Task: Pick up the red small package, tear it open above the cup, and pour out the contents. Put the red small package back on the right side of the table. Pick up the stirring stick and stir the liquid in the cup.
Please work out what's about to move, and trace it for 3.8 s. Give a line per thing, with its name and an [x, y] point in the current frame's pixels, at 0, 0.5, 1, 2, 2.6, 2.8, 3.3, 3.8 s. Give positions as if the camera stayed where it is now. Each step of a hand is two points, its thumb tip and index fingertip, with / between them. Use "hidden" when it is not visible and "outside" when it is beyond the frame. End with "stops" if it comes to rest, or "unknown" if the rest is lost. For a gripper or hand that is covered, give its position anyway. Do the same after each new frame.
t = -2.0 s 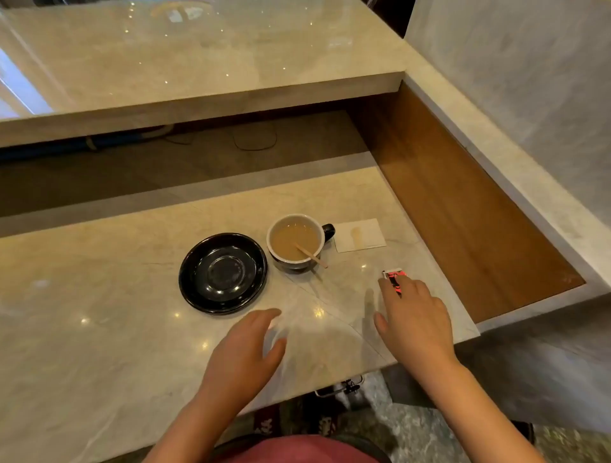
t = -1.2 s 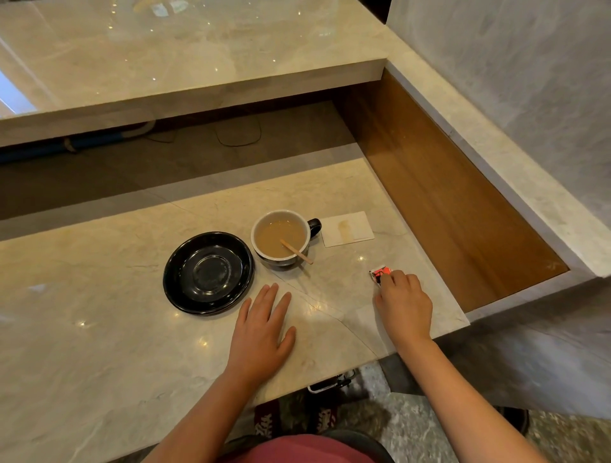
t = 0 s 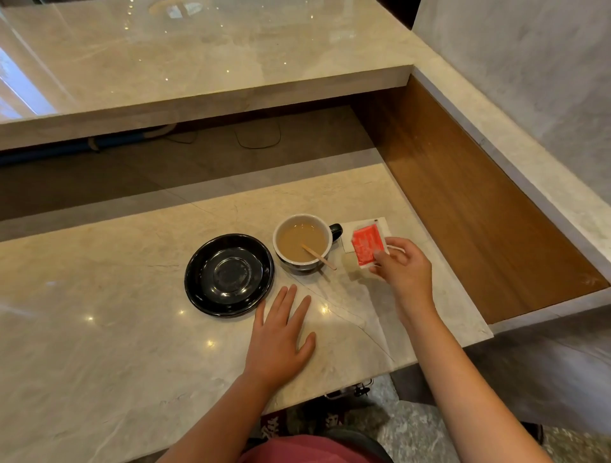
small red packet: [368, 243] [334, 230] [332, 229] [433, 263] [412, 283] stops
wooden stirring stick: [319, 257] [319, 257] [319, 257] [319, 257] [319, 257] [319, 257] [319, 257] [315, 229]
right hand: [375, 250]/[380, 240] [341, 229]/[337, 217] [340, 230]/[336, 219] [436, 275]/[437, 274] [403, 294]/[408, 289] [404, 293]/[407, 289] [338, 284]/[337, 260] [325, 227]/[318, 224]

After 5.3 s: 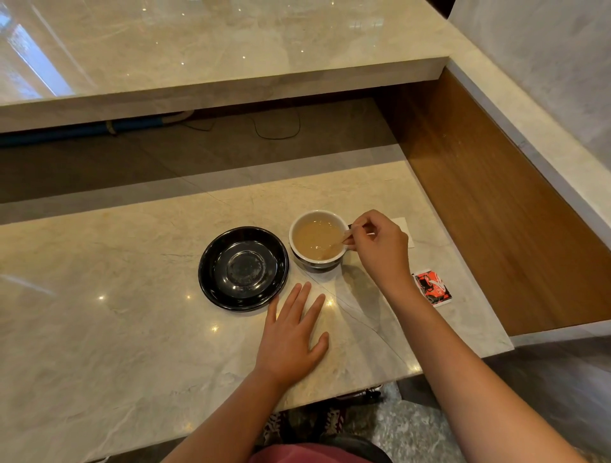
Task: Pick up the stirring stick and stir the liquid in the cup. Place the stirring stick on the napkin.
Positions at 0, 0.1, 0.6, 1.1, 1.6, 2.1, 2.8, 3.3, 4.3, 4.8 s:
wooden stirring stick: [344, 240] [340, 240] [342, 228] [345, 238] [340, 229] [347, 240] [354, 232] [374, 233] [395, 253] [389, 251]
right hand: [360, 228]/[352, 232] [356, 231]/[349, 233] [359, 226]/[350, 227] [361, 224]/[353, 228] [357, 228]/[346, 228] [361, 230]/[354, 233] [369, 228]/[360, 229] [405, 225]/[397, 227] [406, 280]/[400, 266] [403, 299]/[399, 280]

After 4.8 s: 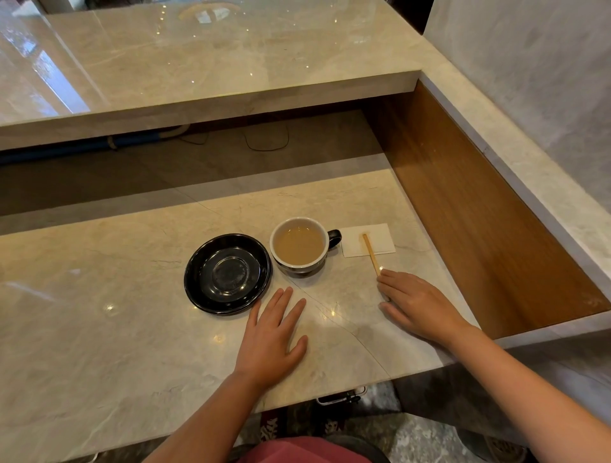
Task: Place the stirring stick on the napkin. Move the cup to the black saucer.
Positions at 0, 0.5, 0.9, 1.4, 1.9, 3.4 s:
black cup with white interior: [300, 245] [300, 245] [299, 246] [297, 247] [241, 249] [214, 266]
left hand: [306, 333]/[303, 294] [305, 332]/[303, 294] [298, 340]/[298, 300] [288, 347]/[289, 307] [285, 348]/[286, 307] [281, 351]/[285, 309]
right hand: [383, 304]/[379, 284] [325, 271]/[326, 233] [289, 273]/[282, 217] [284, 274]/[280, 222] [233, 280]/[220, 222] [213, 287]/[209, 235]

